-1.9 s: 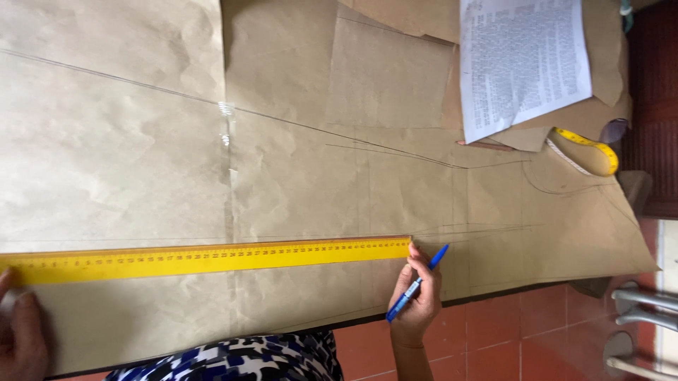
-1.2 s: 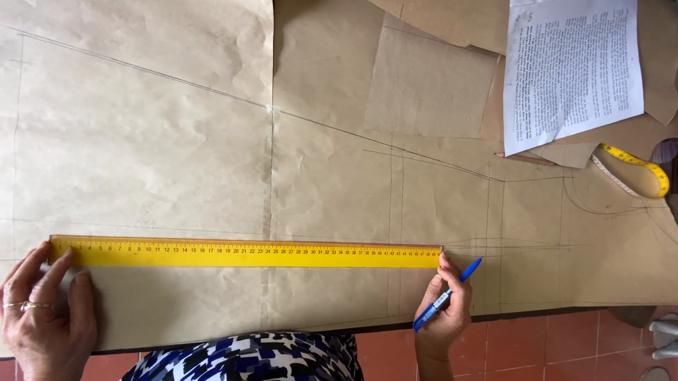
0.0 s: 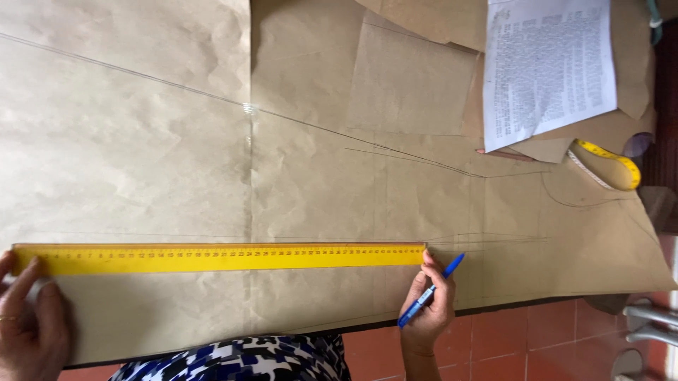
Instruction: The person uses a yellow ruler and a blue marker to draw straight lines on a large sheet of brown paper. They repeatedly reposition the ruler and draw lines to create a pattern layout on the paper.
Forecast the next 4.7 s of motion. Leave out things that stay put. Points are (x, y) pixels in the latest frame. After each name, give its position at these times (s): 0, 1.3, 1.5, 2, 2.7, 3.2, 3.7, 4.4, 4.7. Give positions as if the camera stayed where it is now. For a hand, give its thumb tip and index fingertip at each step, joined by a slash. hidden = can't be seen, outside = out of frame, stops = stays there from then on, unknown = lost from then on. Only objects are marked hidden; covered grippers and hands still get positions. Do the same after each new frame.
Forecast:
yellow ruler: (220, 256) (233, 254) (224, 255) (237, 251) (236, 251) (232, 253) (231, 257) (119, 290) (13, 270)
blue marker pen: (431, 290) (440, 293) (404, 272) (34, 215) (94, 221) (397, 233) (430, 286) (351, 302) (259, 302)
left hand: (47, 286)/(40, 263) (136, 261)/(52, 264) (153, 259)/(53, 266) (182, 248)/(59, 230) (190, 259)/(74, 246) (179, 260)/(60, 256) (27, 265)/(5, 262) outside outside
right hand: (421, 268)/(423, 266) (429, 276)/(433, 269) (389, 255)/(390, 229) outside (57, 235)/(53, 236) (373, 240)/(368, 243) (416, 278)/(421, 259) (332, 292)/(337, 281) (252, 283)/(250, 274)

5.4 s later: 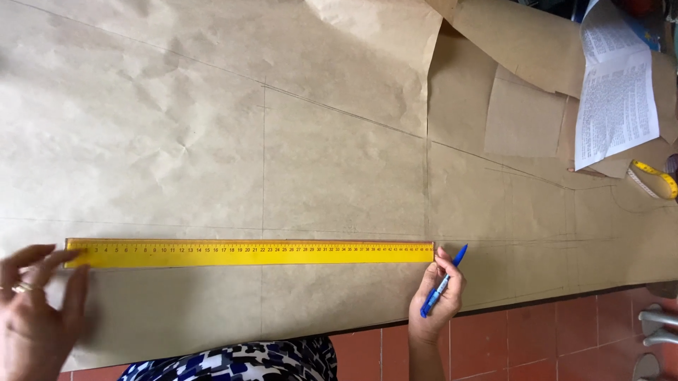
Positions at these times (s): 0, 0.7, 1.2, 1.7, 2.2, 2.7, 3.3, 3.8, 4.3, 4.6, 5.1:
left hand: (80, 267)/(74, 252) (99, 282)/(94, 260) (99, 286)/(93, 262) (98, 286)/(93, 262) (97, 286)/(92, 262) (97, 285)/(93, 261) (97, 285)/(95, 262) (98, 284)/(95, 259) (119, 293)/(97, 257) (117, 292)/(108, 262) (118, 291)/(108, 261)

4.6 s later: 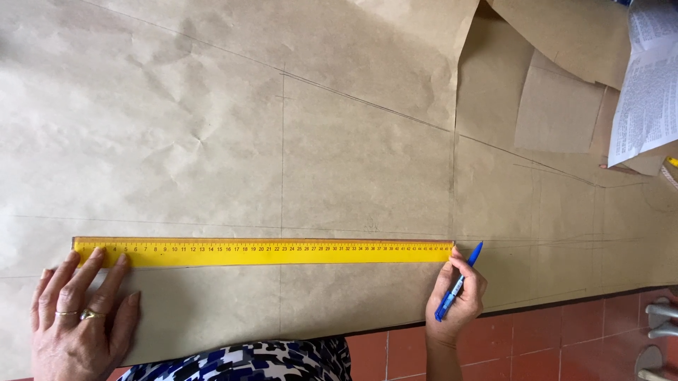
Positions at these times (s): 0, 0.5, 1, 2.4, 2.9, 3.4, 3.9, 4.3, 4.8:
yellow ruler: (264, 251) (263, 251) (262, 251) (266, 249) (288, 249) (283, 249) (278, 249) (277, 249) (252, 252)
blue marker pen: (459, 280) (459, 281) (459, 280) (469, 283) (142, 225) (98, 225) (203, 228) (462, 234) (451, 251)
left hand: (132, 290)/(122, 260) (133, 289)/(122, 259) (133, 290)/(122, 260) (197, 325)/(192, 251) (208, 321)/(195, 252) (206, 320)/(187, 262) (206, 320)/(195, 247) (201, 322)/(192, 250) (127, 323)/(112, 264)
right hand: (449, 262)/(452, 259) (449, 261)/(452, 258) (450, 261)/(452, 258) (461, 265)/(463, 259) (109, 234)/(101, 226) (58, 236)/(64, 231) (173, 237)/(174, 241) (438, 232)/(431, 252) (436, 253)/(433, 261)

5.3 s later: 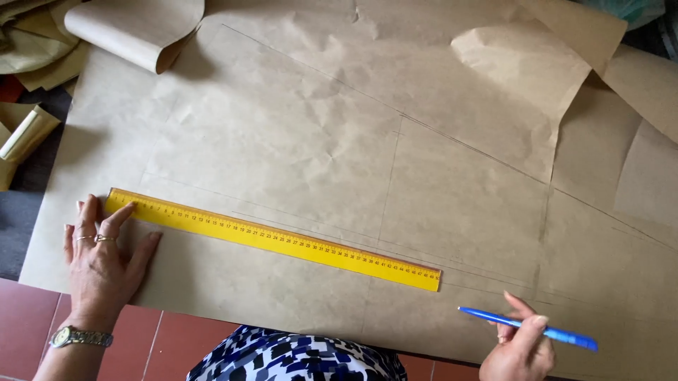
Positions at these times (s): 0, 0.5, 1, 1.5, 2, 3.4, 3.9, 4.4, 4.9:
yellow ruler: (274, 239) (272, 235) (271, 234) (263, 232) (263, 232) (275, 234) (272, 232) (261, 230) (281, 236)
blue marker pen: (528, 328) (446, 314) (450, 311) (450, 311) (451, 312) (449, 311) (450, 310) (450, 310) (297, 223)
left hand: (154, 238)/(130, 206) (154, 225)/(128, 199) (153, 224)/(127, 199) (148, 221)/(129, 206) (148, 220)/(130, 204) (153, 223)/(130, 197) (171, 222)/(132, 197) (200, 224)/(131, 193) (221, 229)/(145, 198)
right hand: (540, 318)/(509, 297) (435, 308)/(437, 288) (440, 303)/(438, 288) (441, 303)/(438, 288) (441, 303)/(438, 289) (440, 299)/(437, 287) (441, 299)/(438, 287) (440, 300)/(438, 287) (287, 221)/(274, 205)

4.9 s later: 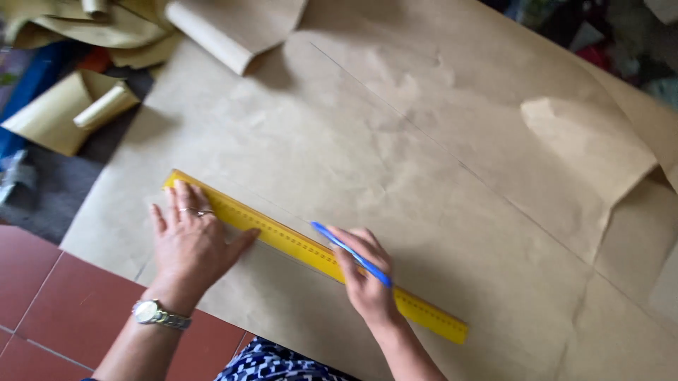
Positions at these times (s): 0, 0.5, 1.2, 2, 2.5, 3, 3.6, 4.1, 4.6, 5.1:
yellow ruler: (316, 255) (302, 257) (314, 256) (361, 355) outside outside (419, 319) (417, 308) (411, 309) (407, 303)
blue marker pen: (351, 254) (223, 187) (470, 319) outside outside outside (528, 371) outside outside outside
left hand: (261, 236)/(197, 189) (260, 235)/(198, 192) (266, 239)/(228, 198) (397, 368)/(382, 362) outside (488, 379)/(476, 364) (308, 291)/(281, 258) (285, 263)/(277, 234) (272, 263)/(275, 239) (271, 261)/(274, 236)
right hand: (341, 250)/(332, 231) (201, 187)/(194, 178) (449, 316)/(451, 322) outside outside outside (496, 372)/(518, 353) outside outside outside/(551, 380)

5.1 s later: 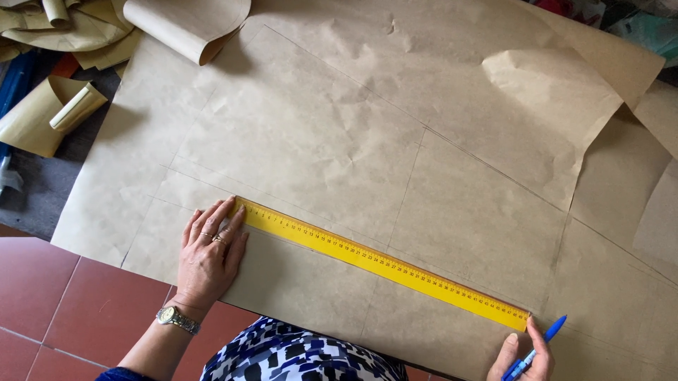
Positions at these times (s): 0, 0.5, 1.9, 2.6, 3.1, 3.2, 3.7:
yellow ruler: (381, 264) (378, 263) (349, 253) (355, 253) (367, 260) (368, 260) (356, 255)

